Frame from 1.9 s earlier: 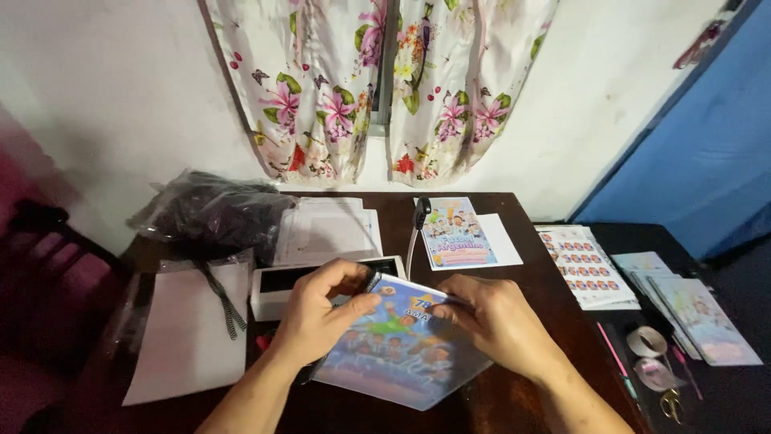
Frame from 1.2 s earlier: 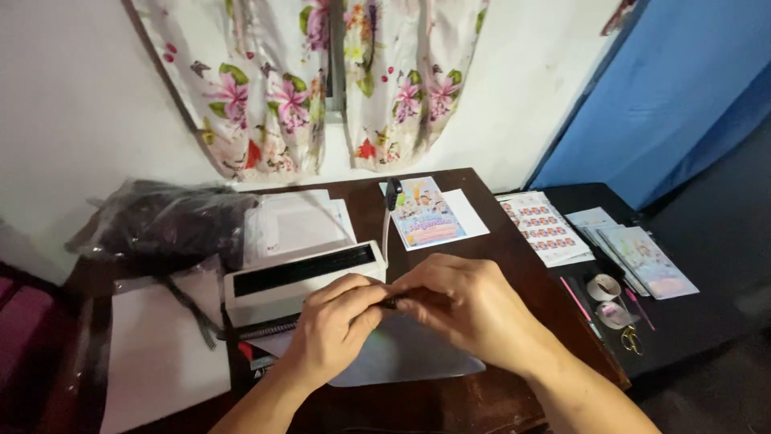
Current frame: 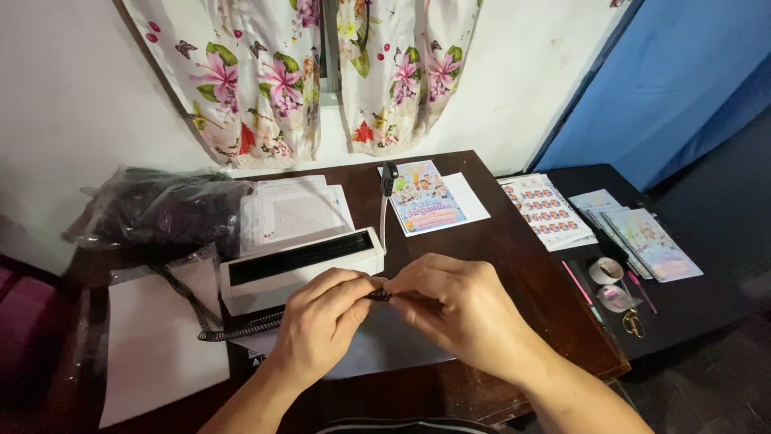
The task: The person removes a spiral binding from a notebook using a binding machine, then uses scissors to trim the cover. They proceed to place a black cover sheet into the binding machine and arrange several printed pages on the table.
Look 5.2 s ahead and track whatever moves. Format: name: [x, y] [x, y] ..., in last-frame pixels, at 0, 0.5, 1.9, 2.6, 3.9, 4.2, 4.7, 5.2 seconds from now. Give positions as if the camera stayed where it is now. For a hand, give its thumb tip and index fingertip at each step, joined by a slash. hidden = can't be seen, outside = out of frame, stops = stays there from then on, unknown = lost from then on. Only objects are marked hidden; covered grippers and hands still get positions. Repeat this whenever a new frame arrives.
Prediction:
spiral-bound notebook with colorful football cover: [376, 338] [362, 328] [339, 314] [344, 328] [345, 324] [348, 324] [348, 324] [358, 310]
left hand: [368, 301]/[372, 284] [362, 288]/[358, 270] [329, 270]/[335, 260] [351, 289]/[343, 281] [340, 287]/[340, 282] [344, 288]/[340, 283] [343, 288]/[339, 285] [334, 277]/[318, 267]
right hand: [394, 306]/[391, 286] [382, 283]/[381, 271] [348, 283]/[355, 261] [365, 292]/[365, 276] [366, 302]/[364, 282] [369, 300]/[364, 283] [371, 297]/[365, 284] [419, 290]/[436, 220]

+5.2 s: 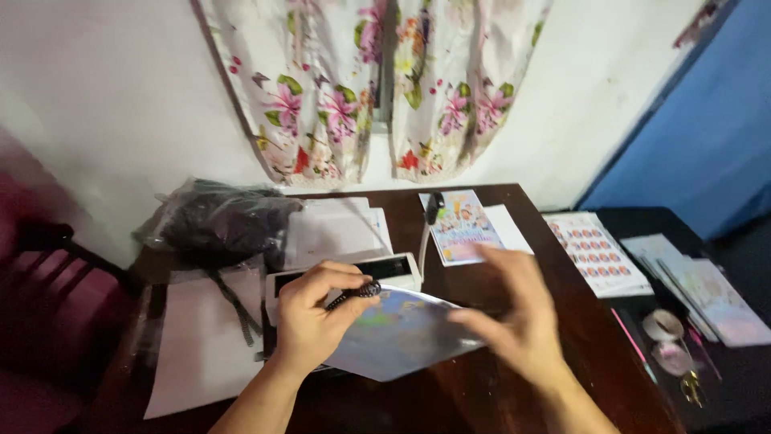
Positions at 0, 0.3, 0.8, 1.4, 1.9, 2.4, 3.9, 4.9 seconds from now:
spiral-bound notebook with colorful football cover: [392, 332] [424, 292] [406, 276] [362, 285] [359, 281] [325, 277] [368, 269] [373, 264]
gold-handled scissors: [689, 380] [689, 380] [689, 380] [689, 380] [689, 380] [689, 380] [564, 326] [361, 352]
left hand: [372, 297]/[357, 285] [348, 250]/[341, 233] [330, 233]/[326, 223] [315, 312]/[315, 311] [320, 326]/[306, 315] [284, 309]/[279, 303] [321, 333]/[324, 322] [329, 333]/[335, 314]
right hand: [453, 319]/[475, 250] [452, 348]/[457, 331] [453, 317]/[450, 299] [401, 308]/[404, 302] [390, 292]/[390, 285] [500, 338]/[501, 330] [522, 380]/[520, 381] [381, 390]/[392, 376]

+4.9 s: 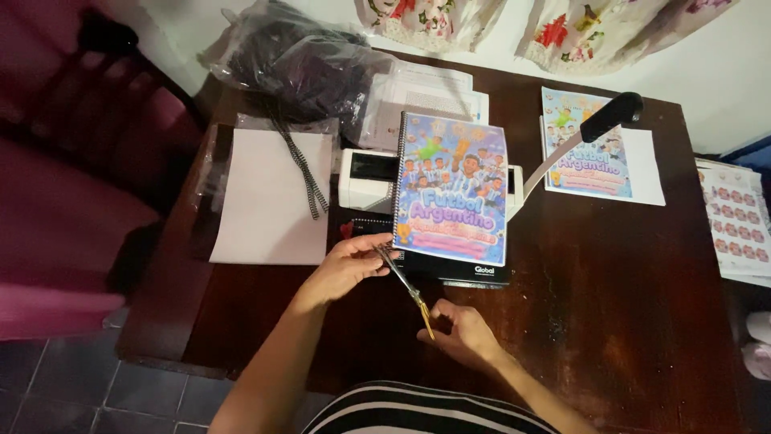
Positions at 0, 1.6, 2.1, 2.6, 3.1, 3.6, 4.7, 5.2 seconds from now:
spiral-bound notebook with colorful football cover: [451, 188] [443, 183] [443, 183] [443, 183] [387, 184] [533, 322] [525, 352] [528, 358]
gold-handled scissors: [412, 293] [642, 333] outside [764, 370] outside outside stops
left hand: [379, 258]/[391, 236] [344, 206]/[346, 197] unknown
right hand: [423, 335]/[437, 323] [626, 375]/[627, 376] [767, 422]/[769, 426] [758, 391]/[761, 387] [684, 338]/[684, 325] [532, 294]/[546, 253] [555, 333]/[565, 309] [557, 329]/[566, 301]

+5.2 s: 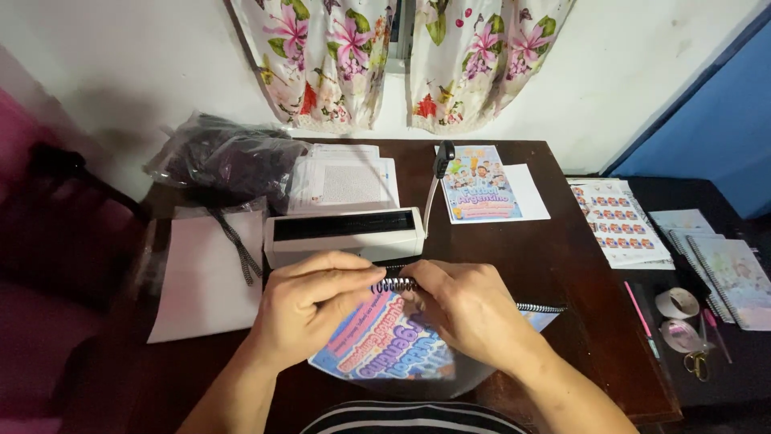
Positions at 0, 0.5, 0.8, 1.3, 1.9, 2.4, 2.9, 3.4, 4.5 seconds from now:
spiral-bound notebook with colorful football cover: [412, 341] [408, 337] [411, 337] [406, 333] [413, 323] [415, 322] [412, 321] [335, 310] [345, 322]
left hand: [363, 289]/[375, 270] [365, 294]/[373, 284] [360, 287]/[374, 281] [373, 285]/[368, 266] [375, 280]/[372, 262] [373, 278]/[368, 270] [375, 293]/[368, 254] [371, 295]/[365, 289] [374, 305]/[376, 296]
right hand: [405, 301]/[406, 278] [403, 304]/[404, 284] [406, 303]/[403, 282] [413, 298]/[405, 275] [415, 295]/[404, 268] [416, 292]/[404, 266] [408, 288]/[403, 267] [420, 300]/[417, 278] [415, 312]/[425, 309]

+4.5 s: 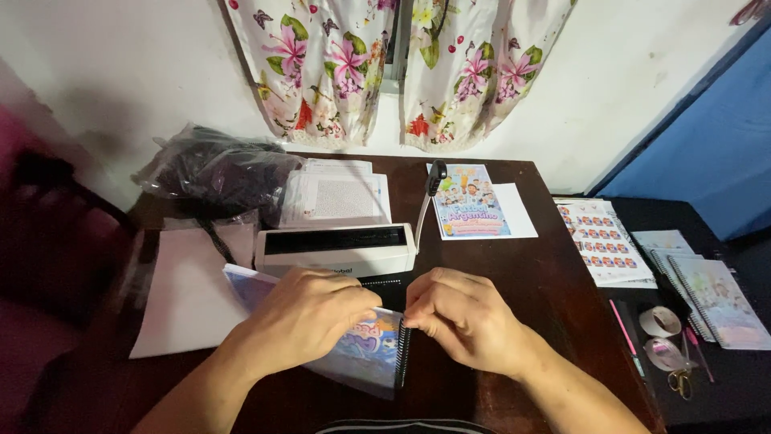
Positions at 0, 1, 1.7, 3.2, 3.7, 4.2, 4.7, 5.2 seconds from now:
spiral-bound notebook with colorful football cover: [337, 334] [335, 320] [416, 330] outside [757, 310] stops
left hand: [368, 317]/[369, 308] [366, 307]/[369, 299] [412, 300]/[413, 290] unknown
right hand: [408, 324]/[418, 321] [413, 330]/[423, 316] [483, 343]/[498, 293] [734, 357]/[748, 350] [707, 381]/[722, 394] [646, 371]/[651, 366] [414, 342]/[416, 335] [409, 366]/[411, 361]

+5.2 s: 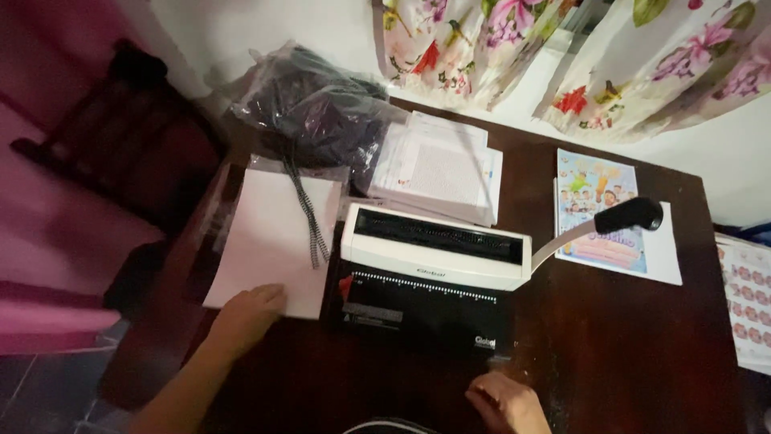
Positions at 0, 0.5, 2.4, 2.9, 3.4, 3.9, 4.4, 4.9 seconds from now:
clear plastic cover sheet: hidden [273, 239] hidden hidden [641, 385] [485, 279] [462, 289] [462, 289]
black cover sheet: hidden hidden [210, 260] [206, 301] [79, 325] [454, 293] [462, 292] [462, 292]
left hand: [278, 314]/[282, 294] [274, 308]/[272, 309] [203, 296]/[204, 292] [152, 344]/[165, 341] [119, 372]/[95, 385] [335, 292]/[349, 288] [412, 275]/[407, 263] [401, 281]/[394, 259]
right hand: [471, 392]/[475, 387] [405, 381]/[410, 373] unknown

